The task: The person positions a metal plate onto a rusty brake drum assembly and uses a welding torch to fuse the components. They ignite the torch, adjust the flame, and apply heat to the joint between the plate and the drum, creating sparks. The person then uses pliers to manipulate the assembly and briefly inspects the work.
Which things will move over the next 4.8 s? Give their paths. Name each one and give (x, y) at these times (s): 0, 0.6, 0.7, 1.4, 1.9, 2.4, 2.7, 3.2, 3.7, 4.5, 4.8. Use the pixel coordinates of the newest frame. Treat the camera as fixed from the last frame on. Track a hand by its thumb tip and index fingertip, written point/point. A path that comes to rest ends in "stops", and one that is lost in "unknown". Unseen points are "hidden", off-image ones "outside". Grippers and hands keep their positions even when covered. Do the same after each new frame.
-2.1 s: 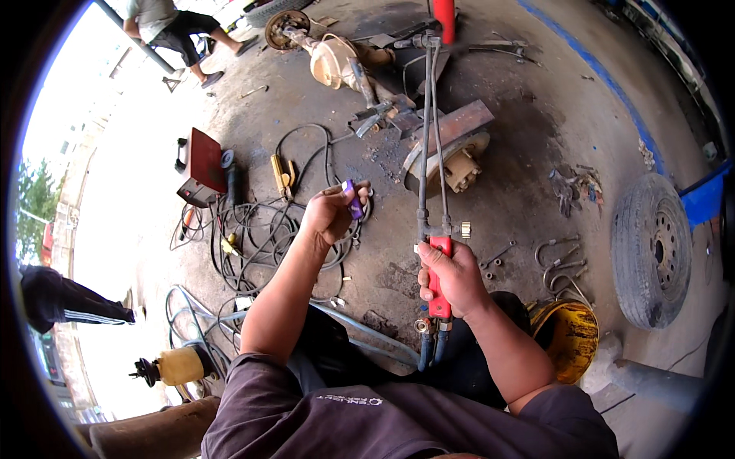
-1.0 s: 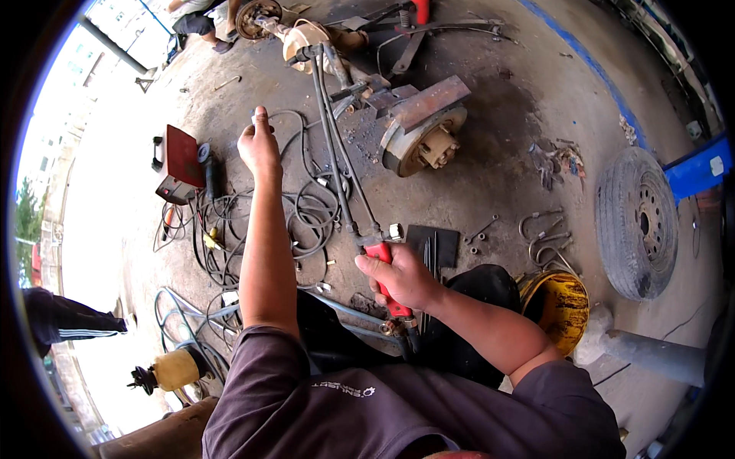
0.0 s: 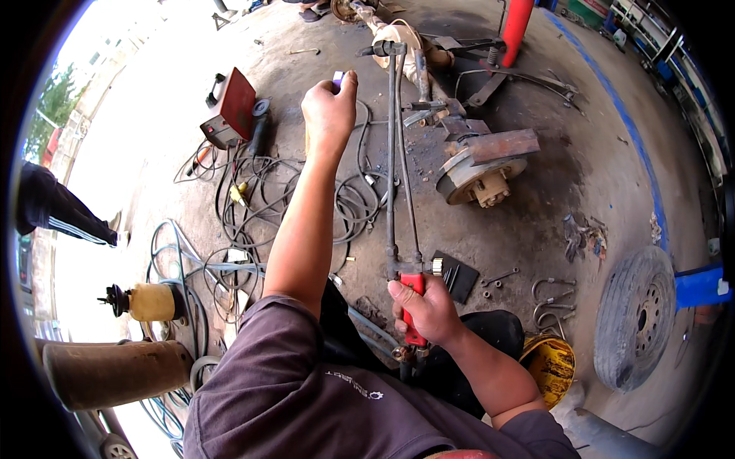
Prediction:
gas torch with red handle: (410, 277) (409, 277) (409, 277) (483, 251) (498, 251) (497, 248) (511, 248) (529, 248) (534, 251) (526, 250) (524, 249)
purple lighter: (338, 79) (338, 80) (338, 81) (442, 330) (436, 339) (440, 333) (442, 320) (440, 307) (439, 294) (450, 314) (449, 315)
left hand: (352, 75)/(342, 97) (352, 75)/(340, 93) (353, 75)/(340, 92) (444, 336)/(473, 309) (434, 331)/(456, 319) (436, 324)/(460, 310) (437, 319)/(465, 298) (440, 309)/(464, 287) (433, 298)/(443, 279) (448, 309)/(477, 294) (447, 309)/(477, 296)
right hand: (392, 287)/(397, 301) (391, 284)/(400, 304) (391, 284)/(400, 304) (470, 246)/(465, 259) (486, 245)/(480, 256) (485, 243)/(479, 250) (498, 238)/(495, 250) (518, 238)/(514, 249) (523, 238)/(518, 250) (515, 238)/(509, 247) (514, 238)/(508, 247)

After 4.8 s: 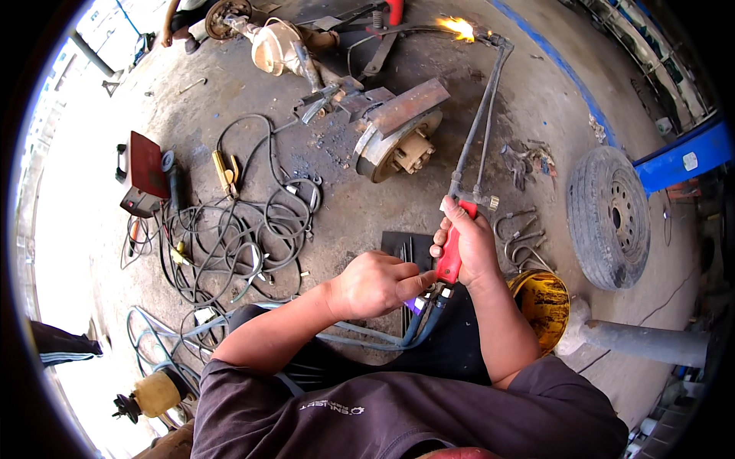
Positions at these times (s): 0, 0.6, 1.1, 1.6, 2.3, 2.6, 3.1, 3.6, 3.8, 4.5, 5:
gas torch with red handle: (466, 207) (463, 211) (458, 214) (457, 212) (363, 274) (362, 275) (359, 276) (478, 205) (493, 196) (483, 205) (481, 206)
purple lighter: (413, 303) (426, 310) (432, 308) (426, 283) (195, 126) (207, 124) (214, 124) (379, 229) (405, 258) (430, 296) (429, 298)
left hand: (410, 297)/(434, 275) (416, 300)/(439, 282) (421, 301)/(438, 286) (425, 290)/(424, 260) (201, 110)/(210, 139) (212, 112)/(216, 132) (226, 113)/(227, 131) (386, 224)/(359, 217) (401, 262)/(395, 246) (424, 293)/(454, 266) (419, 294)/(448, 266)
right hand: (451, 199)/(449, 210) (437, 207)/(443, 219) (441, 208)/(444, 222) (442, 207)/(445, 213) (347, 286)/(357, 291) (345, 290)/(353, 296) (343, 292)/(351, 294) (471, 200)/(461, 199) (490, 190)/(481, 193) (470, 200)/(469, 207) (468, 201)/(467, 208)

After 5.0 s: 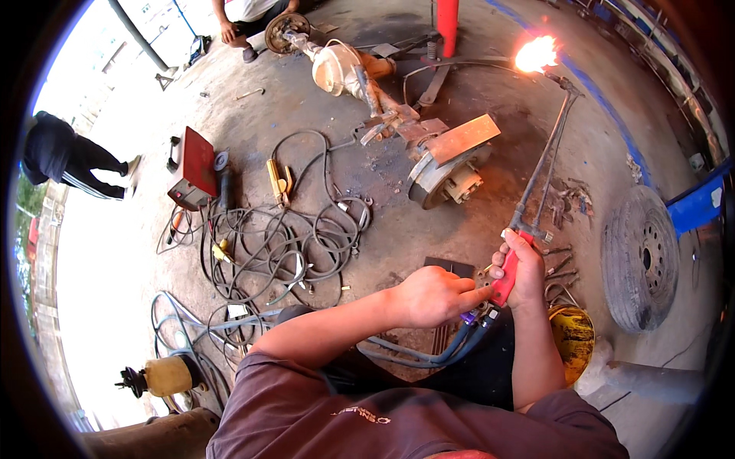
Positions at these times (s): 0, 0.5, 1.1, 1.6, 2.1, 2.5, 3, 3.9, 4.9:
gas torch with red handle: (523, 236) (521, 236) (521, 237) (522, 239) (525, 238) (523, 239) (522, 239) (635, 280) (645, 314)
purple lighter: (467, 317) (470, 320) (467, 320) (464, 321) (464, 321) (466, 327) (466, 326) hidden (320, 310)
pair of blue gas hoses: (402, 355) (402, 355) (402, 355) (402, 355) (402, 355) (402, 355) (402, 355) (402, 355) (438, 399)
left hand: (459, 313)/(489, 288) (463, 318)/(489, 295) (461, 321)/(487, 294) (460, 327)/(489, 290) (465, 329)/(488, 289) (462, 330)/(492, 302) (463, 325)/(491, 299) (390, 302)/(386, 285) (424, 404)/(429, 392)
right hand: (511, 231)/(510, 237) (508, 231)/(506, 236) (506, 230)/(507, 238) (507, 230)/(509, 239) (513, 227)/(511, 240) (510, 228)/(509, 240) (509, 229)/(508, 240) (649, 269)/(641, 261) (655, 300)/(647, 301)

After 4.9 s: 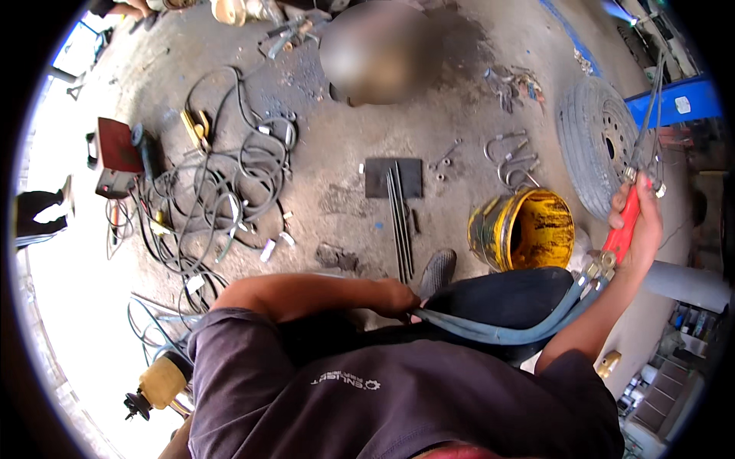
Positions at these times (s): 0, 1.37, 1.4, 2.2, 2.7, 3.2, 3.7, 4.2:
gas torch with red handle: (637, 189) (625, 234) (625, 238) (622, 209) (623, 214) (622, 227) stops
rusty metal plate: hidden outside outside (339, 11) (347, 19) outside outside (381, 11)
pair of blue gas hoses: (419, 313) (366, 267) stops
left hand: (406, 323)/(407, 308) outside outside (304, 13)/outside (325, 25)/(356, 21) outside outside (356, 37)/(335, 17)
right hand: (647, 173)/(637, 175) (633, 231)/(623, 229) (632, 233)/(622, 233) (630, 195)/(620, 207) (630, 204)/(621, 211) (629, 221)/(620, 219) stops

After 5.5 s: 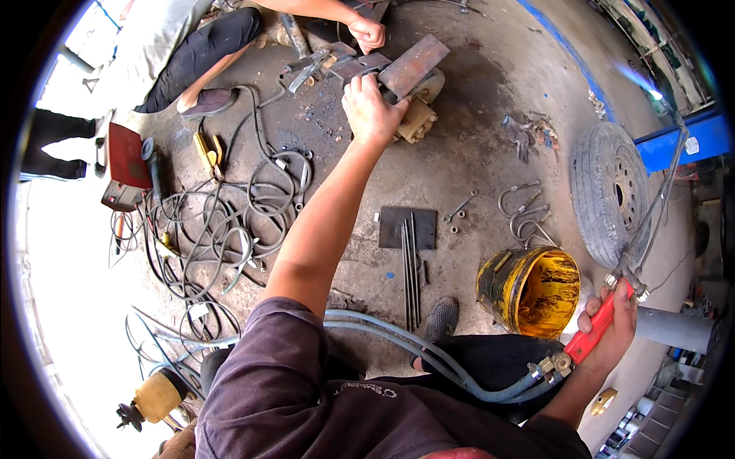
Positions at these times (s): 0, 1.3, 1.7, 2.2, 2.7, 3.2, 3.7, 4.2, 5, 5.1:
gas torch with red handle: (622, 287) (604, 213) (595, 191) (609, 226) (675, 227) (620, 206) (566, 199) (527, 220) (512, 220) (512, 220)
pair of blue gas hoses: (390, 334) (383, 296) (376, 309) (396, 320) (480, 323) (542, 333) (410, 316) stops
left hand: (403, 102)/(376, 81) (365, 295)/(367, 293) (358, 312)/(361, 307) (397, 284)/(400, 274) (541, 310)/(534, 297) (549, 348)/(550, 322) (462, 315)/(463, 289) (547, 248)/(560, 203) (538, 237)/(544, 201) (539, 237)/(546, 202)
right hand: (629, 286)/(622, 278) (610, 209)/(599, 205) (597, 189)/(586, 189) (608, 224)/(600, 221) (683, 227)/(674, 217) (628, 196)/(619, 194) (552, 195)/(553, 200) (521, 235)/(520, 223) (503, 244)/(501, 245) (503, 243)/(501, 245)

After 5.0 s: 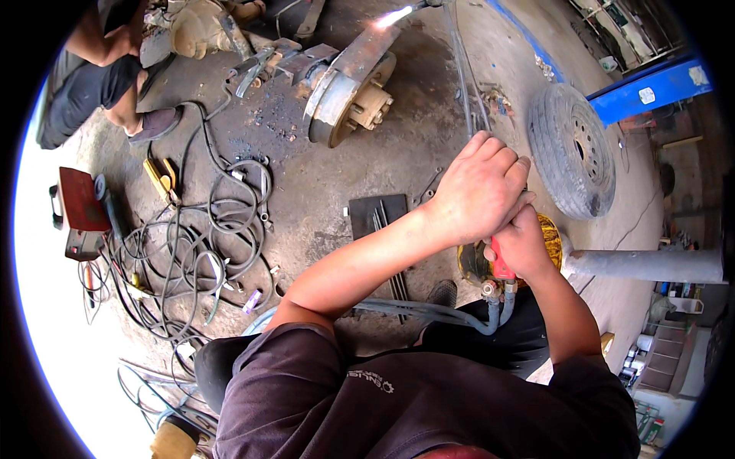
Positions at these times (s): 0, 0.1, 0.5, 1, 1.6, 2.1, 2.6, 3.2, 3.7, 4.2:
gas torch with red handle: (494, 189) (494, 189) (493, 190) (484, 192) (466, 193) stops
left hand: (524, 201)/(525, 166) (525, 201)/(527, 166) (523, 202)/(524, 171) (516, 199)/(512, 173) (496, 193)/(486, 178) stops
right hand: (488, 215)/(486, 216) (488, 213)/(486, 216) (487, 212)/(486, 216) (480, 211)/(478, 217) (465, 211)/(467, 218) (463, 210)/(465, 216) stops

